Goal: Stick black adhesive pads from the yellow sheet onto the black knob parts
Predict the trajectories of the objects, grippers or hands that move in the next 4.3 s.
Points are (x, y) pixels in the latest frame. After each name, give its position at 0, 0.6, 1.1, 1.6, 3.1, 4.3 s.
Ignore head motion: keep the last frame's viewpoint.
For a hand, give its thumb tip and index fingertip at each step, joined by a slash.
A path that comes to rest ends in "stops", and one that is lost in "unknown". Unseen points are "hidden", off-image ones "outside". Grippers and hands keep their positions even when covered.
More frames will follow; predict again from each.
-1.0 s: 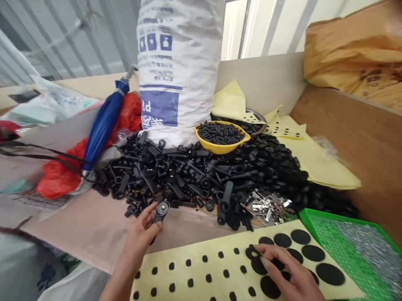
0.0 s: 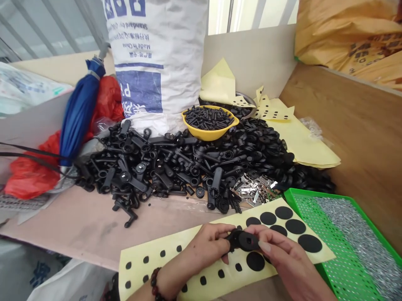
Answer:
round black adhesive pad: (248, 241) (245, 242) (245, 244) (243, 246) (240, 245) hidden
left hand: (232, 248)/(246, 240) (231, 248)/(246, 244) (231, 248)/(246, 250) (233, 246)/(246, 254) (236, 247)/(241, 244) (146, 270)/(153, 256)
right hand: (257, 240)/(265, 256) (252, 241)/(259, 255) (252, 241)/(260, 256) (251, 243)/(260, 257) (252, 243)/(247, 249) (265, 260)/(259, 253)

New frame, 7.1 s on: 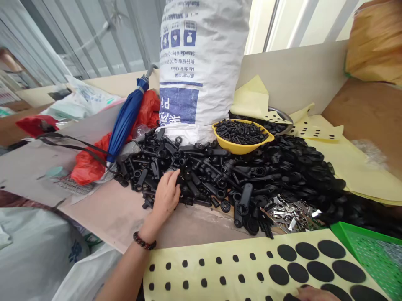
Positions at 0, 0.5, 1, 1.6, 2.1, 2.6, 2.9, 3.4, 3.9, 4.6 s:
black plastic knob part: hidden (167, 179) (239, 231) (273, 265) (275, 267) (278, 268) (276, 269) (276, 270) (276, 262) (274, 293)
round black adhesive pad: hidden hidden (305, 286) (290, 275) (286, 275) (286, 272) (285, 273) (284, 273) (281, 262) (275, 275)
left hand: (174, 184)/(177, 169) (175, 184)/(176, 174) (239, 245)/(243, 224) (260, 268)/(282, 279) (267, 271)/(285, 288) (276, 270)/(287, 284) (271, 272)/(285, 277) (280, 273)/(281, 272) (283, 262)/(273, 256) (276, 275)/(269, 268)

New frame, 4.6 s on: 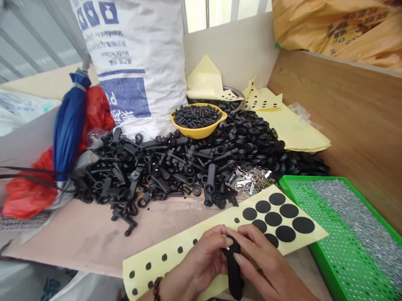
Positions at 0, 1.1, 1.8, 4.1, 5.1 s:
yellow backing sheet with black pads: (223, 243) (219, 253) (216, 249) stops
black plastic knob part: hidden hidden hidden (224, 236) (235, 237)
left hand: (234, 245)/(232, 240) (153, 251)/(152, 242) (245, 256)/(239, 243) (229, 240)/(227, 221) (228, 245)/(243, 237)
right hand: (239, 253)/(221, 228) (250, 239)/(245, 234) (251, 234)/(247, 236) unknown

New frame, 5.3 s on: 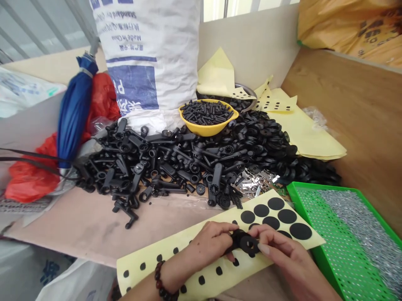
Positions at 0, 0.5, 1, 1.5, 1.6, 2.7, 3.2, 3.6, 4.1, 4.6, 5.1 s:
yellow backing sheet with black pads: (220, 249) (220, 249) (220, 249) (220, 249) (220, 249) (220, 249) (220, 249) (220, 249) (217, 252) (214, 256) (217, 251)
black plastic knob part: (237, 239) (238, 241) (238, 242) (240, 243) (239, 243) (236, 245) outside hidden hidden hidden hidden
black plastic knob part: (168, 186) (168, 186) (168, 186) (168, 186) (168, 186) (168, 186) (168, 186) (168, 186) (169, 194) (240, 252) (244, 254)
round black adhesive pad: (249, 244) (247, 244) (245, 245) (246, 244) (245, 244) (240, 245) outside hidden hidden hidden hidden
left hand: (233, 244)/(251, 249) (232, 246)/(249, 250) (233, 246)/(250, 250) (239, 245)/(247, 249) (242, 246)/(247, 242) (242, 248)/(244, 243) outside/(150, 300) (159, 214)/(167, 205) (173, 208)/(175, 212) (229, 233)/(235, 233) (240, 232)/(241, 227)
right hand: (258, 242)/(266, 256) (256, 242)/(263, 255) (254, 243)/(262, 256) (253, 245)/(260, 257) (254, 244)/(260, 257) (251, 243)/(240, 228) unknown

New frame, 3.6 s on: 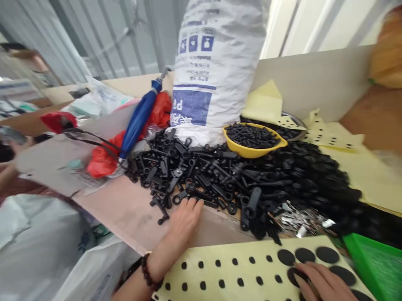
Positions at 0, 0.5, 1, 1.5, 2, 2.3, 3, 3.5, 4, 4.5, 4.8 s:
yellow backing sheet with black pads: (258, 272) (252, 274) (250, 275) (251, 273) (252, 279) stops
black plastic knob part: (202, 196) (206, 199) (281, 285) (282, 291) (283, 293) (285, 295) (276, 279) (269, 248) (277, 263) (273, 264) (274, 264)
round black adhesive pad: (286, 258) (286, 258) (286, 258) (286, 258) (287, 259) (288, 260) (284, 259) (290, 262) (294, 267) (287, 270) (285, 270)
left hand: (192, 215)/(200, 209) (208, 213)/(210, 217) (267, 259)/(274, 263) (278, 265)/(279, 260) (276, 266)/(279, 260) (278, 267)/(279, 260) (254, 268)/(257, 276) (248, 252)/(264, 246) (265, 269)/(283, 261) (267, 279)/(281, 262) (259, 276)/(285, 270)

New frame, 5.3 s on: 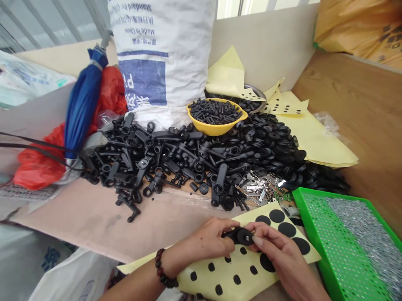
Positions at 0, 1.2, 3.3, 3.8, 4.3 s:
yellow backing sheet with black pads: (223, 258) (223, 258) (219, 257) (206, 249) (206, 247)
left hand: (227, 249)/(244, 244) (236, 241)/(245, 240) (179, 277)/(188, 253) (219, 263)/(230, 255) (256, 269)/(257, 260)
right hand: (251, 236)/(259, 249) (249, 237)/(257, 249) (278, 259)/(270, 252) (266, 255)/(261, 250) (272, 254)/(263, 251)

